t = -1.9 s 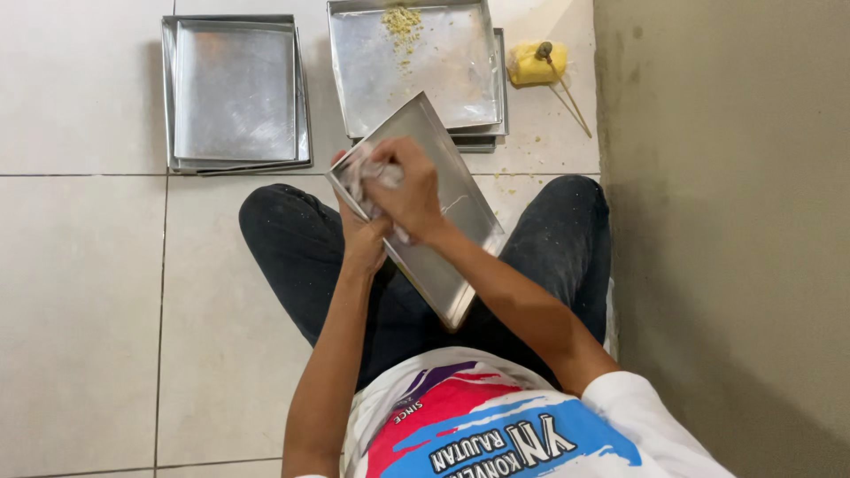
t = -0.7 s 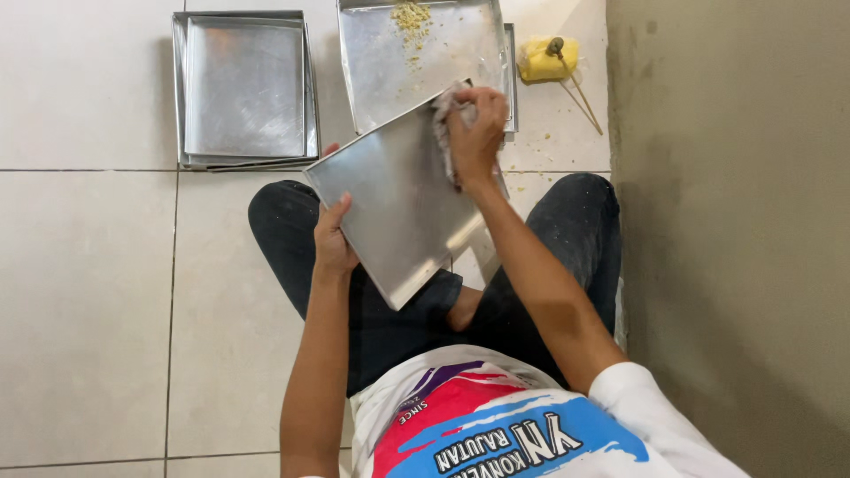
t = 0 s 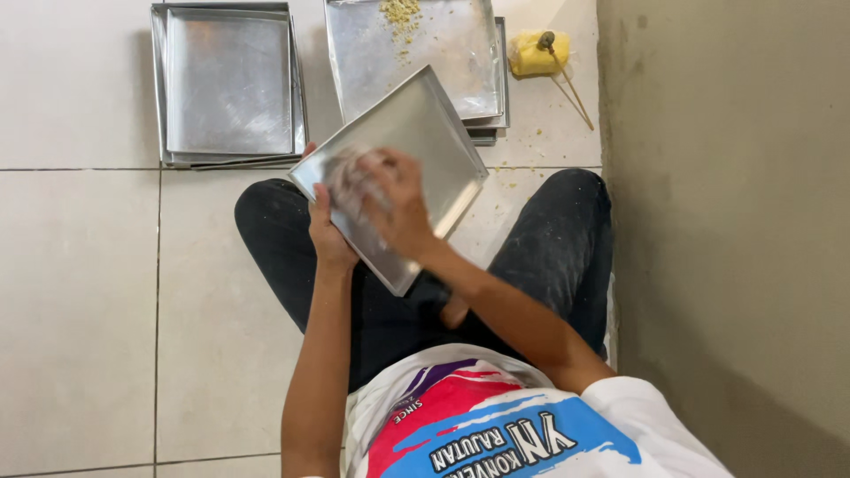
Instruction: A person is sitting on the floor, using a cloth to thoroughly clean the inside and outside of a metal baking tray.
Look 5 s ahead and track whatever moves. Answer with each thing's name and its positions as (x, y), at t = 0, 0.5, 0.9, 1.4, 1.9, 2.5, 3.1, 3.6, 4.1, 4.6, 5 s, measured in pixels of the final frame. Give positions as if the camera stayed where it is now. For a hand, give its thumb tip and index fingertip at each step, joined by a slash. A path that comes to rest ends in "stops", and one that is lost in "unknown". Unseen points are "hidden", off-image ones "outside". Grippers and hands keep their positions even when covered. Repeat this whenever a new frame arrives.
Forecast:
metal baking tray: (393, 178) (411, 187) (402, 192) (397, 183) (401, 170) (418, 173) (448, 154) (466, 150) (457, 155) stops
white and pink checked cloth: (353, 183) (409, 148) (406, 145) (373, 176) (352, 222) (362, 217) (404, 163) (416, 140) (509, 163) (494, 181) (409, 142)
left hand: (312, 179)/(325, 146) (316, 193)/(333, 155) (303, 197)/(330, 166) (290, 189)/(324, 153) (303, 187)/(307, 147) (314, 179)/(324, 140) (393, 113)/(350, 68) (438, 173)/(426, 119) (561, 151)/(565, 119) (536, 176)/(539, 141) (423, 120)/(432, 92)
right hand: (358, 188)/(358, 161) (409, 133)/(412, 126) (404, 130)/(405, 118) (378, 172)/(376, 159) (353, 223)/(344, 212) (365, 219)/(361, 202) (536, 134)/(547, 111) (557, 140)/(584, 109) (566, 149)/(594, 114) (543, 146)/(572, 111) (558, 154)/(592, 113)

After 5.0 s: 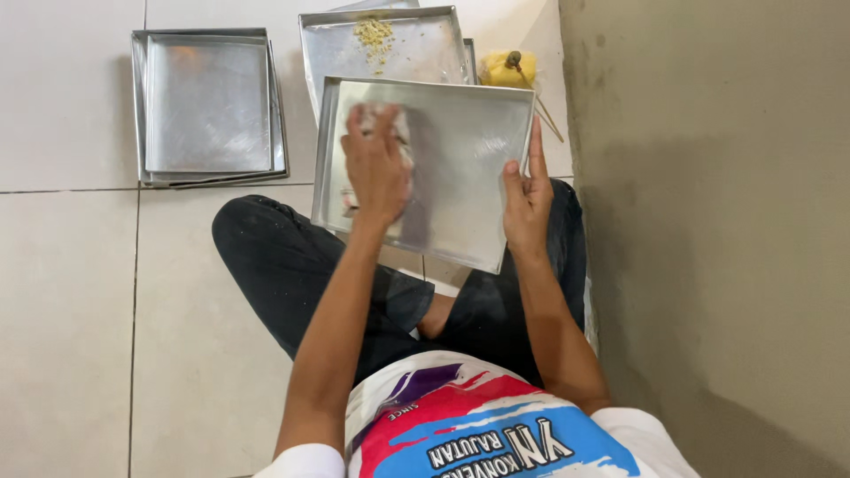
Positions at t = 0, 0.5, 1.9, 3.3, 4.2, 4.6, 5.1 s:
metal baking tray: (422, 170) (404, 169) (420, 152) (418, 172) (464, 109) (436, 123) (417, 145)
white and pink checked cloth: (379, 154) (441, 153) (378, 181) (405, 166) (373, 121) (402, 141) (420, 140)
left hand: (391, 133)/(397, 106) (466, 143)/(467, 119) (413, 159)/(415, 141) (418, 135)/(420, 122) (370, 82)/(373, 71) (423, 116)/(428, 98) (437, 111)/(441, 96)
right hand: (518, 161)/(547, 122) (490, 158)/(503, 122) (535, 144)/(547, 114) (510, 151)/(522, 117) (581, 101)/(601, 71) (548, 110)/(565, 81) (519, 126)/(534, 96)

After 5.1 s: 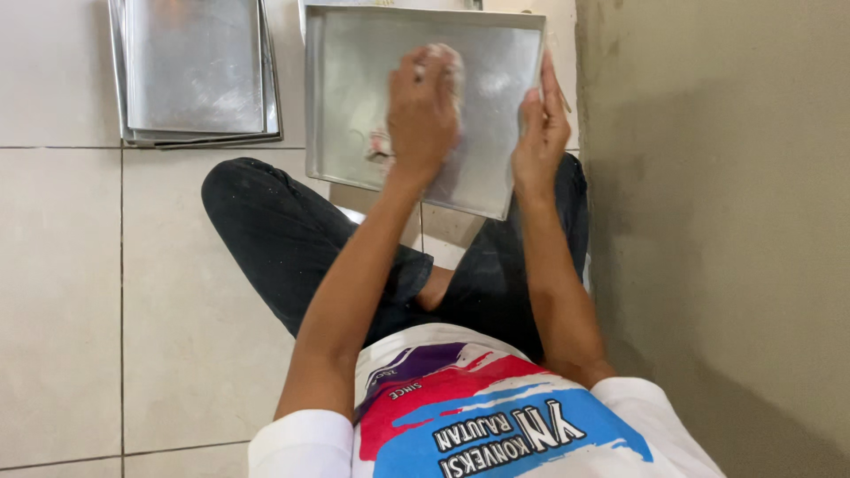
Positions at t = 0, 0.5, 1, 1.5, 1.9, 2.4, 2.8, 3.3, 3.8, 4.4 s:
metal baking tray: (421, 109) (401, 136) (436, 129) (462, 114) (481, 108) (482, 121) (441, 157) (425, 152) (441, 148) (451, 125)
white and pink checked cloth: (425, 104) (452, 114) (460, 123) (462, 127) (393, 123) (393, 117) (458, 128) (479, 134) (451, 129) (478, 171)
left hand: (444, 71)/(450, 56) (499, 73)/(504, 61) (482, 87)/(491, 69) (485, 97)/(490, 79) (408, 85)/(412, 75) (402, 79)/(405, 67) (489, 83)/(495, 67) (519, 98)/(526, 80) (459, 91)/(466, 79) (506, 145)/(516, 129)
right hand: (531, 91)/(548, 59) (516, 112)/(526, 81) (535, 105)/(547, 68) (564, 95)/(583, 60) (592, 95)/(612, 65) (597, 111)/(615, 80) (540, 135)/(552, 100) (532, 125)/(541, 90) (527, 125)/(542, 88) (551, 97)/(561, 66)

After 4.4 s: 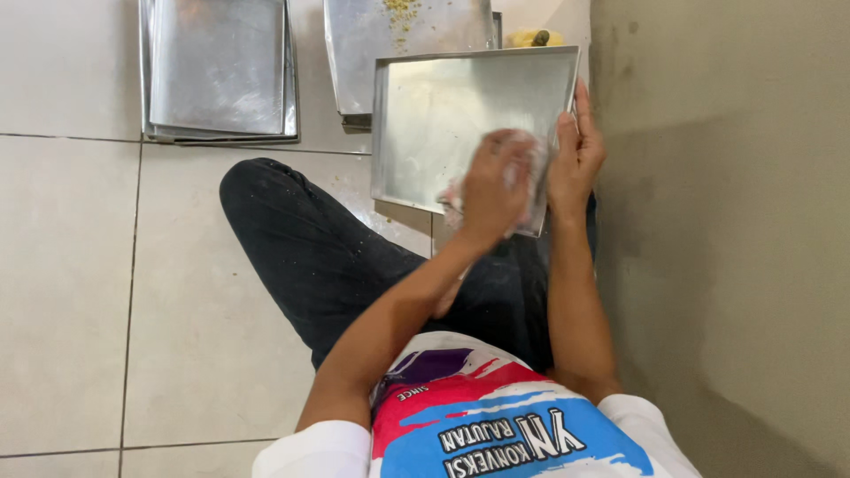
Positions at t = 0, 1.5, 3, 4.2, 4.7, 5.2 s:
metal baking tray: (469, 137) (507, 153) (443, 140) (437, 142) (468, 132) (455, 148)
white and pink checked cloth: (494, 183) (422, 136) (493, 156) (496, 174) (505, 181) (474, 162)
left hand: (523, 159)/(534, 145) (435, 86)/(437, 81) (526, 121)/(533, 115) (531, 139)/(541, 129) (533, 158)/(550, 147) (473, 128)/(480, 119)
right hand: (568, 115)/(580, 86) (619, 134)/(637, 103) (548, 124)/(560, 92) (553, 123)/(562, 93) (570, 112)/(584, 79) (533, 128)/(549, 96)

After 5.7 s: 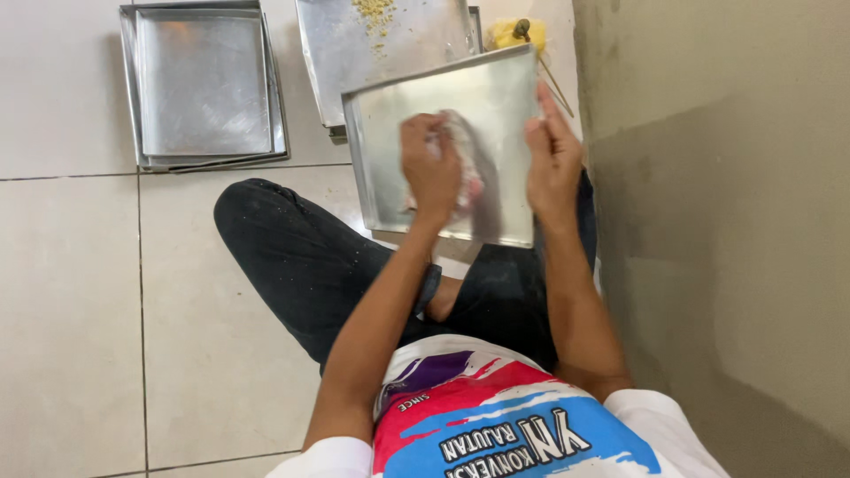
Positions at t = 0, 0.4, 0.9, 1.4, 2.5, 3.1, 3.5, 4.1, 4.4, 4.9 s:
metal baking tray: (444, 151) (484, 151) (496, 140) (464, 85) (465, 99) (449, 94) (488, 85) (476, 120) (417, 132) (460, 124)
white and pink checked cloth: (449, 165) (394, 154) (408, 132) (363, 92) (391, 136) (446, 124) (398, 131) (383, 129) (470, 137) (371, 130)
left hand: (441, 127)/(443, 122) (372, 117)/(382, 107) (400, 89)/(408, 83) (332, 36)/(340, 32) (377, 93)/(384, 91) (443, 82)/(444, 77) (385, 92)/(392, 84) (363, 77)/(370, 77) (489, 86)/(497, 78) (322, 94)/(278, 62)
right hand: (532, 121)/(543, 88) (595, 127)/(610, 94) (613, 111)/(627, 78) (593, 31)/outside (568, 42)/(584, 7) (536, 31)/outside (617, 26)/outside (588, 64)/(597, 22) (509, 75)/(507, 38) (573, 78)/(577, 53)

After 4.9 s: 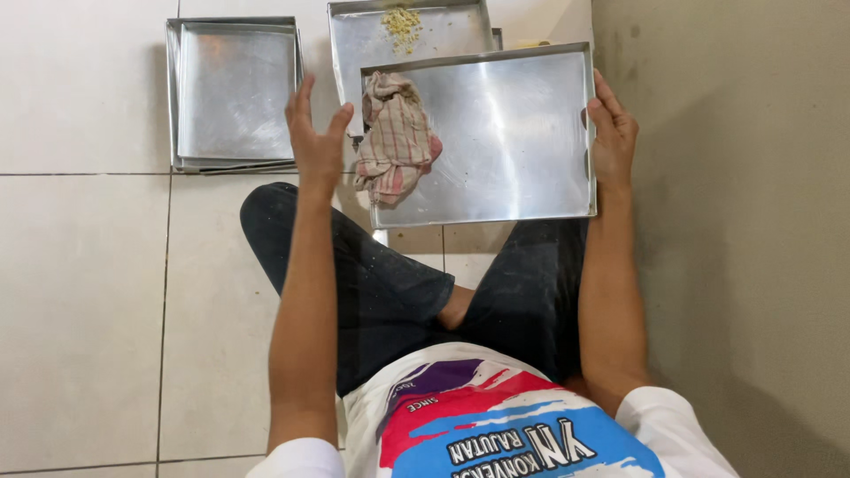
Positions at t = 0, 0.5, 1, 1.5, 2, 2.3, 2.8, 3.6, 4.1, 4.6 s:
metal baking tray: (479, 138) (416, 156) (411, 171) (414, 152) (432, 181) (425, 151) (427, 153) (435, 149) (434, 159) (437, 166)
white and pink checked cloth: (394, 141) (356, 181) (468, 117) (387, 206) (450, 147) (509, 6) (432, 95) (385, 193) (377, 202) (393, 184)
left hand: (351, 104)/(312, 73) (342, 146)/(358, 143) (345, 178)/(339, 146) (334, 155)/(332, 136) (410, 192)/(431, 160) (369, 134)/(377, 120) (390, 216)/(386, 182) (413, 214)/(399, 173) (410, 221)/(398, 190) (408, 239)/(403, 210)
right hand: (592, 98)/(596, 75) (511, 108)/(528, 60) (468, 98)/(474, 73) (388, 285)/(373, 204) (487, 194)/(436, 171) (469, 34)/outside (421, 94)/(423, 72) (374, 208)/(382, 168) (377, 213)/(379, 186) (381, 193)/(403, 164)

